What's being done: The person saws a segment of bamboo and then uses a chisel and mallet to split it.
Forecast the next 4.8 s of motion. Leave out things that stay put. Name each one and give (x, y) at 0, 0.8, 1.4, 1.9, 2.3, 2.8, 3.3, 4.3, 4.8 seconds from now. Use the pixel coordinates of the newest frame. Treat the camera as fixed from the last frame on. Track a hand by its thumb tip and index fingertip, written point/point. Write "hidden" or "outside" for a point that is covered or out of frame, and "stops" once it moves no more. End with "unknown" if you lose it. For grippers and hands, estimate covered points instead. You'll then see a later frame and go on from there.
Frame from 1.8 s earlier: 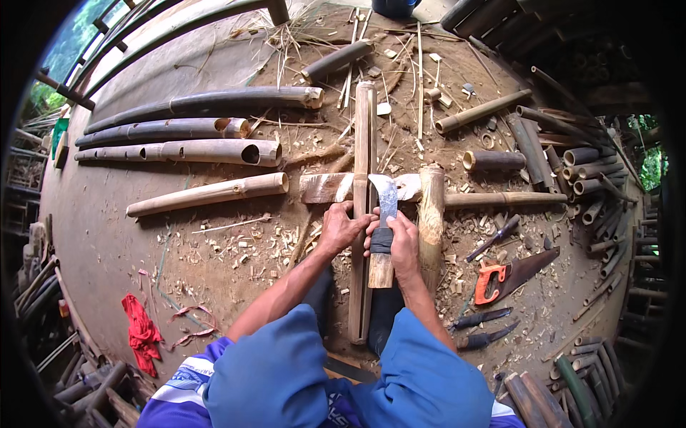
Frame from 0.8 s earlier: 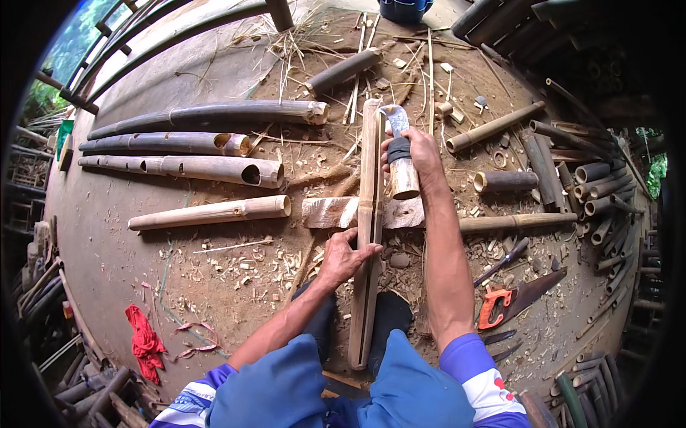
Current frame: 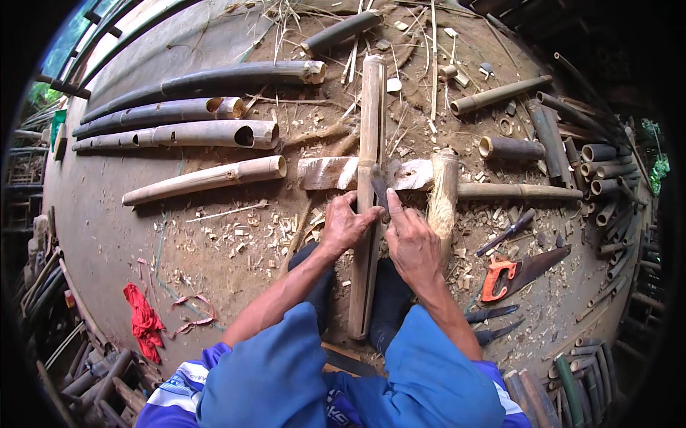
slotted bamboo segment: (369, 195) (368, 194) (374, 193) (371, 194) (369, 194) (371, 193) (373, 194) (374, 196) (391, 162)
curved knife with wrapped wooden handle: (386, 209) (386, 178) (397, 111) (392, 231) (397, 224) (393, 224) (407, 115) (393, 142) (475, 209)
left hand: (381, 209)/(369, 201) (381, 206)/(366, 196) (388, 211)/(368, 202) (385, 210)/(360, 198) (388, 208)/(359, 196) (385, 209)/(358, 197) (389, 212)/(363, 198) (380, 213)/(378, 208) (407, 166)/(384, 131)
right hand: (395, 227)/(394, 192) (383, 172)/(393, 149) (395, 102)/(388, 103) (399, 212)/(390, 208) (402, 205)/(392, 199) (400, 203)/(391, 197) (413, 101)/(405, 100) (391, 124)/(386, 125) (487, 189)/(475, 181)

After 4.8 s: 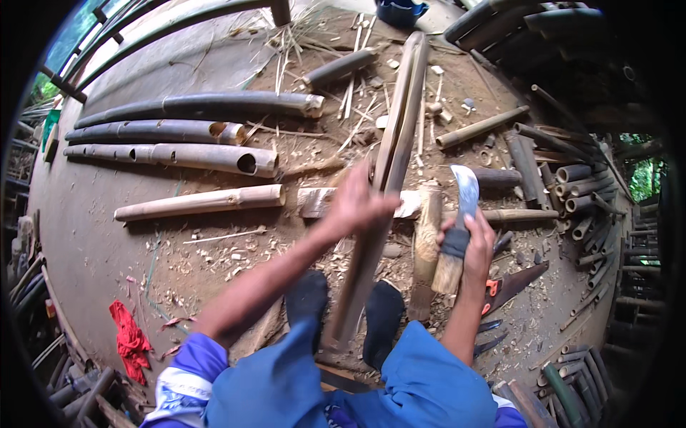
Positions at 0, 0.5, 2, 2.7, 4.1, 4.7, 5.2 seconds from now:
slotted bamboo segment: (383, 193) (366, 181) (361, 203) (359, 201) (367, 197) (366, 202) (359, 199)
curved knife with wrapped wooden handle: (458, 232) (494, 276) (377, 297) (377, 295) (400, 110) (383, 292) (372, 285)
left hand: (398, 196)/(376, 164) (357, 162)/(371, 162) (360, 272)/(352, 262) (355, 270)/(350, 259) (360, 278)/(356, 263) (365, 275)/(355, 249) (362, 272)/(352, 261)
right hand: (468, 214)/(457, 207) (507, 265)/(499, 256) (381, 280)/(371, 273) (378, 272)/(370, 270) (401, 97)/(393, 100) (381, 294)/(384, 264) (373, 283)/(375, 266)

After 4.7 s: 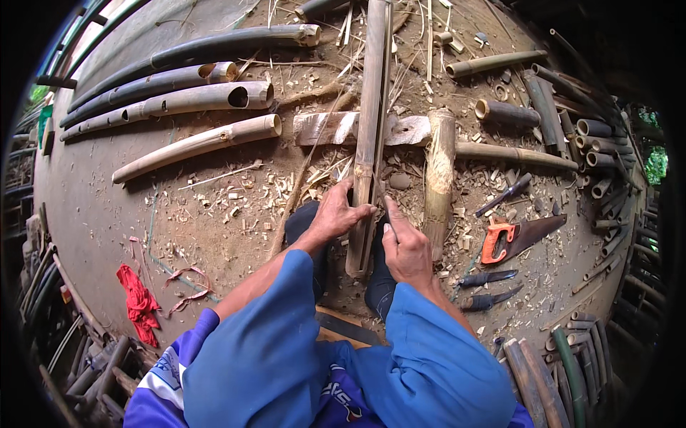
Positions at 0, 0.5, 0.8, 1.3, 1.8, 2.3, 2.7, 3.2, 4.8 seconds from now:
curved knife with wrapped wooden handle: (390, 227) (378, 220) (384, 208) (387, 214) (388, 207) (385, 153) (385, 49) (396, 208) (387, 150)
left hand: (371, 210)/(360, 182) (367, 206)/(358, 194) (371, 205)/(361, 193) (372, 209)/(359, 196) (377, 206)/(362, 196) (372, 212)/(356, 201) (377, 213)/(359, 201) (364, 213)/(365, 196) (371, 214)/(367, 198)
right hand: (388, 230)/(391, 196) (379, 218)/(381, 199) (387, 213)/(387, 197) (388, 218)/(388, 194) (383, 189)/(389, 169) (379, 129)/(383, 118) (380, 27)/(381, 30) (395, 189)/(386, 174) (387, 128)/(384, 140)

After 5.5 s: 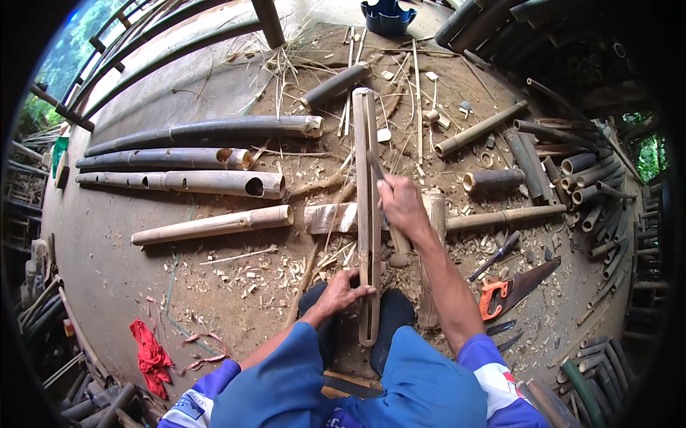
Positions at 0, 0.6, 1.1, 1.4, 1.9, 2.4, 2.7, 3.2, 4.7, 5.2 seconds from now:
slotted bamboo segment: (368, 212) (370, 216) (367, 216) (369, 215) (369, 214) (373, 216) (382, 115) (373, 206) (386, 388) (396, 372)
curved knife with wrapped wooden handle: (387, 201) (409, 251) (392, 302) (394, 283) (396, 184) (420, 151) (504, 271) (563, 378) outside outside
left hand: (373, 290)/(369, 279) (377, 290)/(361, 264) (377, 288)/(363, 273) (376, 287)/(362, 273) (380, 289)/(362, 273) (376, 293)/(369, 266) (379, 264)/(368, 206) (383, 171)/(381, 104) unknown
right hand: (384, 184)/(383, 199) (409, 227)/(399, 224) (395, 287)/(387, 288) (395, 263)/(387, 264) (397, 166)/(388, 171) (419, 131)/(408, 127) (517, 247)/(501, 234) (589, 370)/(582, 345) unknown

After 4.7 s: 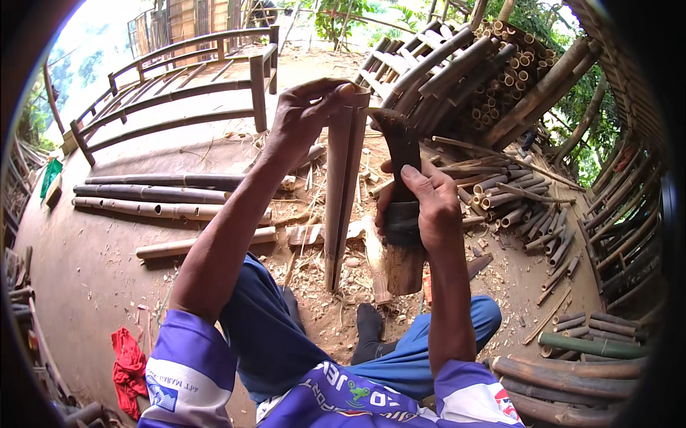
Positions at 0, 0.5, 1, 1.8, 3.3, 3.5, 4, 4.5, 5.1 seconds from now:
slotted bamboo segment: (341, 187) (345, 189) (334, 188) (294, 196) (361, 184) (341, 187) (301, 191) (282, 201) (403, 210)
curved knife with wrapped wooden handle: (404, 209) (408, 212) (367, 262) (354, 308) (405, 179) (362, 203) (342, 288) (384, 272) (480, 310)
left hand: (347, 91)/(350, 88) (350, 95)/(353, 91) (324, 72)/(327, 67) (253, 80)/(255, 83) (383, 74)/(385, 79) (351, 66)/(351, 68) (271, 76)/(277, 83) (229, 91)/(220, 82) (313, 179)/(316, 185)
right hand: (409, 168)/(389, 170) (409, 167)/(390, 175) (365, 237)/(355, 242) (351, 294)/(344, 298) (405, 197)/(400, 160) (366, 219)/(361, 192) (351, 293)/(340, 277) (395, 279)/(387, 263) (486, 295)/(486, 284)

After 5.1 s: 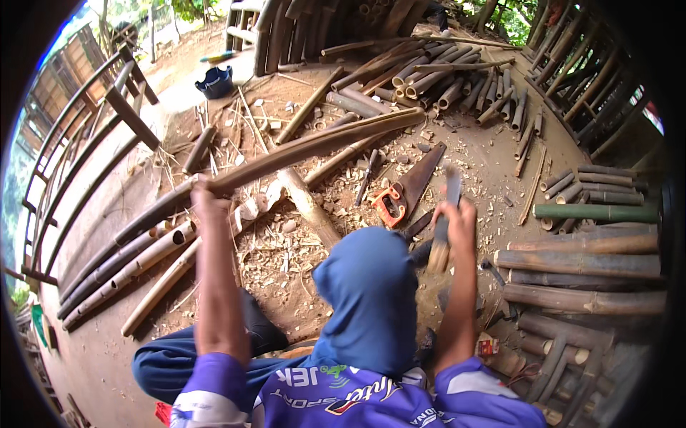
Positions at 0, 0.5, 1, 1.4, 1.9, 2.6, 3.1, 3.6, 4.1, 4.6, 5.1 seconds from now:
slotted bamboo segment: (305, 148) (380, 173) (375, 169) stops
curved knife with wrapped wooden handle: (445, 221) (407, 280) (382, 232) (362, 197) (345, 140) (336, 146) stops
plain pale bamboo segment: (163, 286) (163, 286) (163, 286) (163, 286) (165, 264) (195, 201) (265, 243) (272, 247) stops
dark metal chisel: (367, 177) (367, 177) (367, 177) (367, 177) (367, 177) (367, 177) (367, 177) (367, 177) (367, 177) (401, 145) (167, 114)
notched wooden support block: (255, 205) (255, 205) (255, 205) (255, 205) (255, 205) (255, 205) (255, 205) (238, 213) (242, 205) stops
left hand: (200, 174)/(208, 175) (349, 203)/(321, 209) (125, 185)/(128, 190) (162, 303)/(161, 308) (164, 307)/(161, 291) (210, 192)/(209, 194) (273, 243)/(260, 240) (238, 223)/(225, 204) (195, 246)/(193, 238) (175, 267)/(168, 261) (182, 78)/(203, 81)
right hand: (444, 201)/(440, 187) (406, 267)/(402, 254) (373, 257)/(377, 238) (353, 206)/(355, 192) (341, 149)/(345, 133) (290, 200)/(298, 193) (282, 259)/(289, 240) (271, 257)/(281, 240) (358, 178)/(365, 181) (389, 151)/(397, 156) (200, 135)/(205, 121)

